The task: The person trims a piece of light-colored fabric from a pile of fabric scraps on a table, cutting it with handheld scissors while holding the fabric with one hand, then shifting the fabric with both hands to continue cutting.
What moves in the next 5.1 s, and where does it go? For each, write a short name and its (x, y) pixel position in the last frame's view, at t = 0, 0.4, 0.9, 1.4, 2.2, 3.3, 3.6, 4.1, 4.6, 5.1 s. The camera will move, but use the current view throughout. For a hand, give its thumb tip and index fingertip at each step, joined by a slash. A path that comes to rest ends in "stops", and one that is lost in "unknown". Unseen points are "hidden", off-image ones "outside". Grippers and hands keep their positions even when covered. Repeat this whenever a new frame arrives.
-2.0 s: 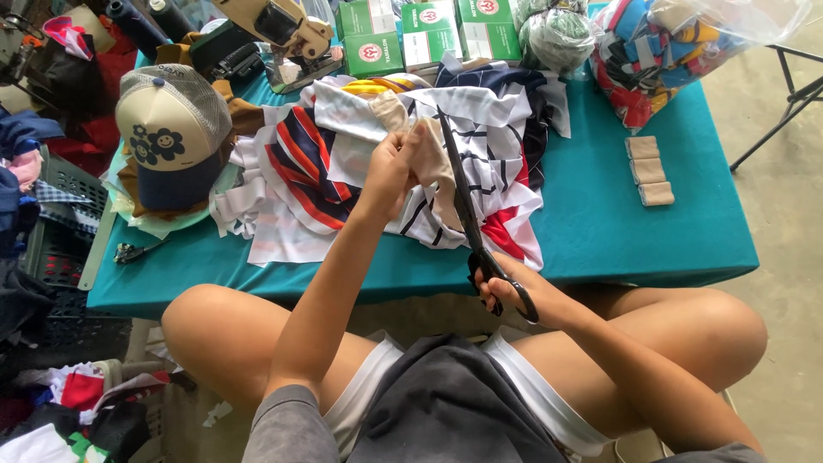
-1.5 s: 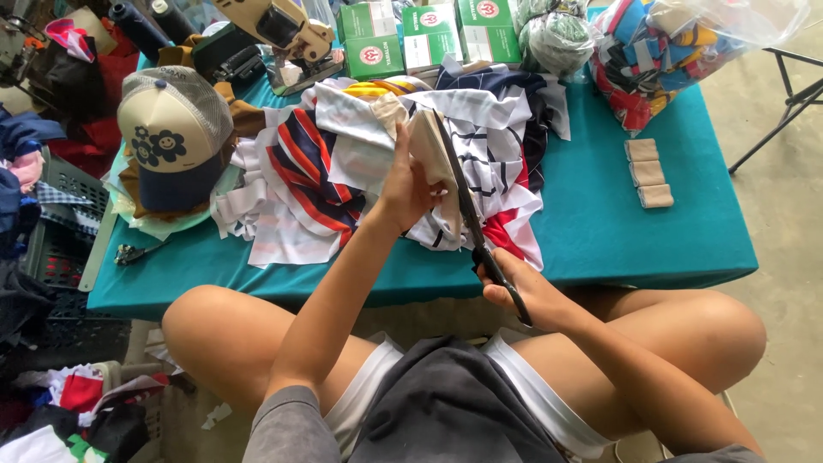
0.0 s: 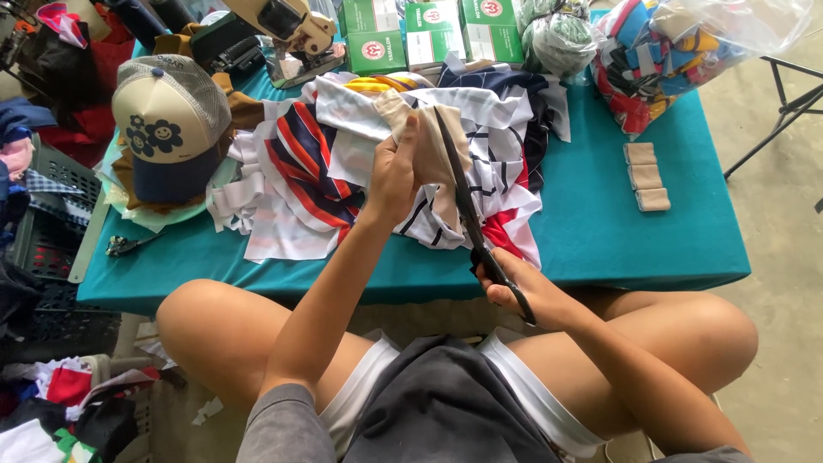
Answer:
black scissors: (472, 224) (472, 223) (467, 218) (472, 212) (427, 131) (415, 139) (418, 144) stops
beige fabric piece: (433, 152) (434, 152) (424, 147) (434, 147) (403, 84) (414, 102) stops
left hand: (412, 115)/(437, 125) (424, 123)/(442, 124) (441, 133)/(436, 128) (431, 129)/(439, 124) (393, 71)/(402, 69) (392, 94)/(406, 82) (392, 98)/(407, 85) stops
right hand: (478, 289)/(474, 278) (479, 290)/(475, 276) (471, 284)/(467, 276) (474, 278)/(470, 268) (428, 216)/(436, 206) (437, 232)/(424, 225) (440, 229)/(428, 228) (429, 228)/(432, 227) (427, 225)/(433, 234) (427, 223)/(435, 236)

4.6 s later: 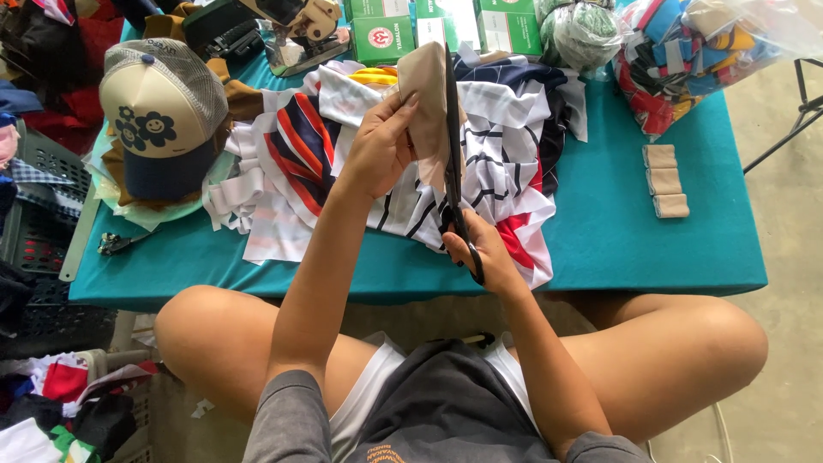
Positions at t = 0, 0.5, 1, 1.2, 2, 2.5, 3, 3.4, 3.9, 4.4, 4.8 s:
black scissors: (454, 176) (455, 177) (453, 182) (454, 181) (596, 195) (561, 162) (601, 200) stops
beige fabric piece: (427, 111) (429, 110) (430, 114) (431, 113) (429, 140) (421, 167) (445, 164) (475, 197) (513, 173) (489, 213) (481, 223)
left hand: (413, 100)/(428, 87) (413, 99)/(429, 87) (414, 103)/(428, 93) (414, 104)/(429, 94) (390, 99)/(409, 101) (429, 171)/(435, 171) (453, 145)/(459, 169) (489, 182)/(497, 176) (500, 213)/(490, 223) (468, 171)/(469, 164) (485, 214)/(474, 223)
right hand: (440, 235)/(446, 243) (440, 233)/(448, 246) (437, 233)/(446, 249) (437, 233)/(445, 251) (580, 237)/(607, 248) (547, 202)/(564, 199) (480, 182)/(483, 183) (516, 162)/(462, 166) (557, 120)/(559, 123) (481, 203)/(490, 164) (498, 174)/(496, 186)

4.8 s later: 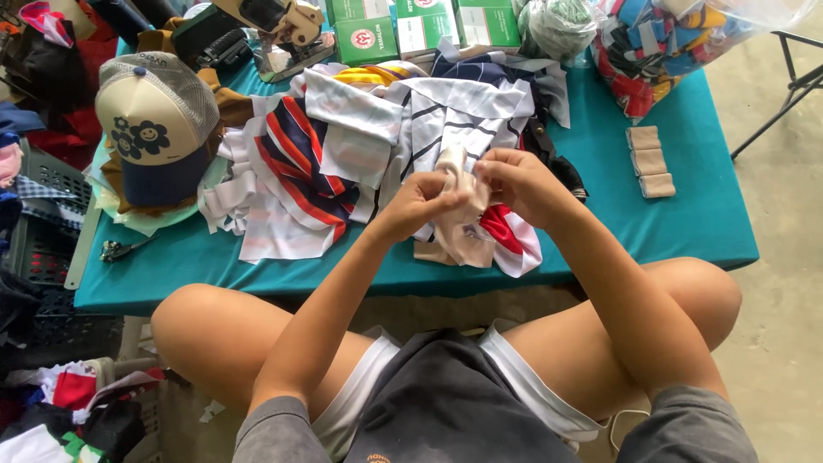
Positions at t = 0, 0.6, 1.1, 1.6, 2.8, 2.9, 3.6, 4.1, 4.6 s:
beige fabric piece: (460, 208) (458, 214) (451, 216) (455, 211) (452, 212) (453, 213) (439, 141) (442, 143) (442, 131)
left hand: (462, 199)/(453, 208) (463, 175)/(459, 188) (448, 164)/(447, 185) (445, 169)/(446, 171) (431, 170)/(443, 177) (444, 184)/(445, 192) (416, 160)/(405, 148) (433, 210)/(424, 204) (399, 186)/(398, 190)
right hand: (475, 161)/(475, 173) (475, 169)/(476, 176) (461, 181)/(463, 184) (470, 165)/(467, 168) (466, 182)/(466, 154) (462, 189)/(458, 156) (481, 127)/(483, 112) (469, 199)/(473, 193) (500, 161)/(492, 155)

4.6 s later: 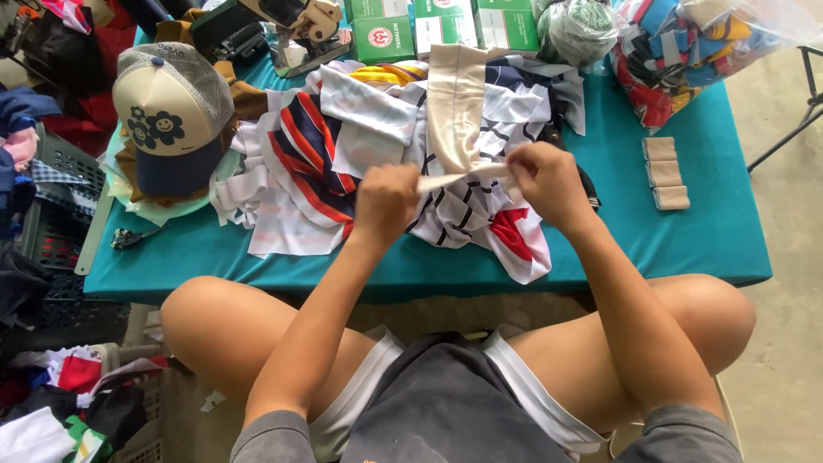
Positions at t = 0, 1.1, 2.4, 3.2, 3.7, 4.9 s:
black scissors: (581, 183) (561, 170) (570, 195) (507, 225) (472, 240) (440, 212)
beige fabric piece: (455, 135) (464, 144) (460, 149) (437, 147) (403, 125) (425, 140)
left hand: (409, 188)/(408, 192) (459, 182)/(434, 198) (450, 160)/(454, 169) (397, 111)/(424, 112) (359, 92)/(392, 84) (419, 112)/(446, 124)
right hand: (512, 167)/(505, 161) (555, 193)/(575, 189) (564, 211)/(565, 223) (562, 283)/(516, 271) (531, 298)/(497, 287) (453, 258)/(454, 255)

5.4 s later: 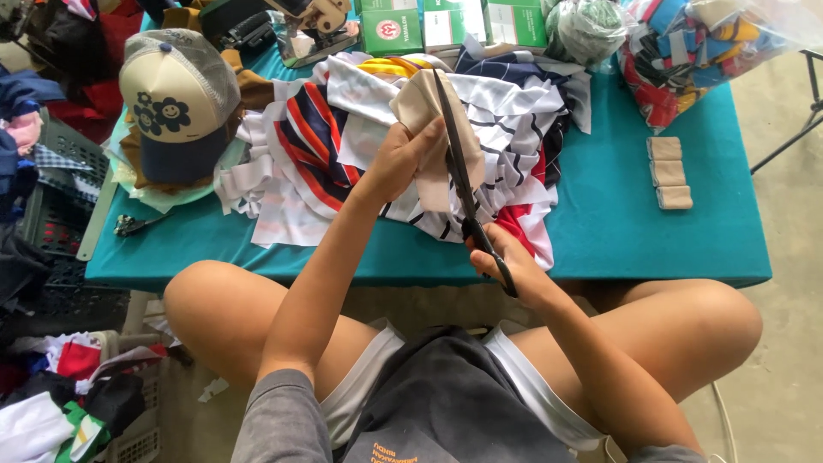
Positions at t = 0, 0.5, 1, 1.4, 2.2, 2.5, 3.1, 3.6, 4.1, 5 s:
left hand: (445, 113)/(451, 133) (461, 149)/(458, 139) (414, 102)/(443, 108) (420, 98)/(432, 111) (409, 108)/(422, 105) (430, 119)/(441, 106) (437, 118)/(452, 102) (432, 116)/(445, 97) (430, 116)/(442, 97) (432, 118)/(451, 100)
right hand: (467, 253)/(466, 246) (472, 253)/(467, 254) (473, 262)/(473, 251) (472, 261)/(471, 257) (470, 263)/(466, 268) (475, 260)/(469, 262) (468, 259)/(469, 261) (467, 259)/(471, 268) stops

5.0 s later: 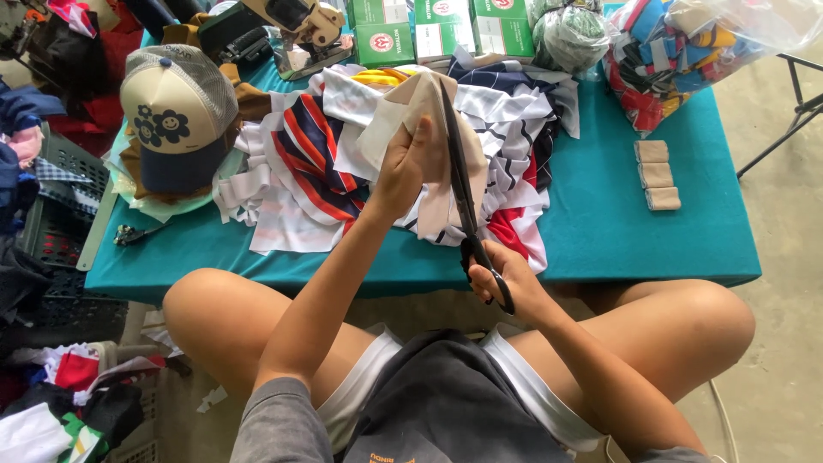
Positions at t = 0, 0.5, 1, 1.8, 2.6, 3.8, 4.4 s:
black scissors: (467, 206) (480, 198) (456, 216) (461, 210) (446, 219) (461, 216) (459, 212)
beige fabric piece: (440, 148) (450, 150) (420, 151) (449, 148) (425, 154) (429, 135) (432, 135)
left hand: (424, 124)/(442, 108) (451, 137)/(466, 137) (405, 107)/(415, 119) (442, 133)/(438, 97) (375, 107)/(406, 147) (408, 120)/(420, 97) (414, 119)/(430, 96)
right hand: (465, 265)/(470, 273) (477, 265)/(470, 261) (458, 268)/(461, 281) (466, 270)/(458, 271) (452, 286)/(456, 279) (465, 286)/(455, 272) (455, 281)/(460, 268)

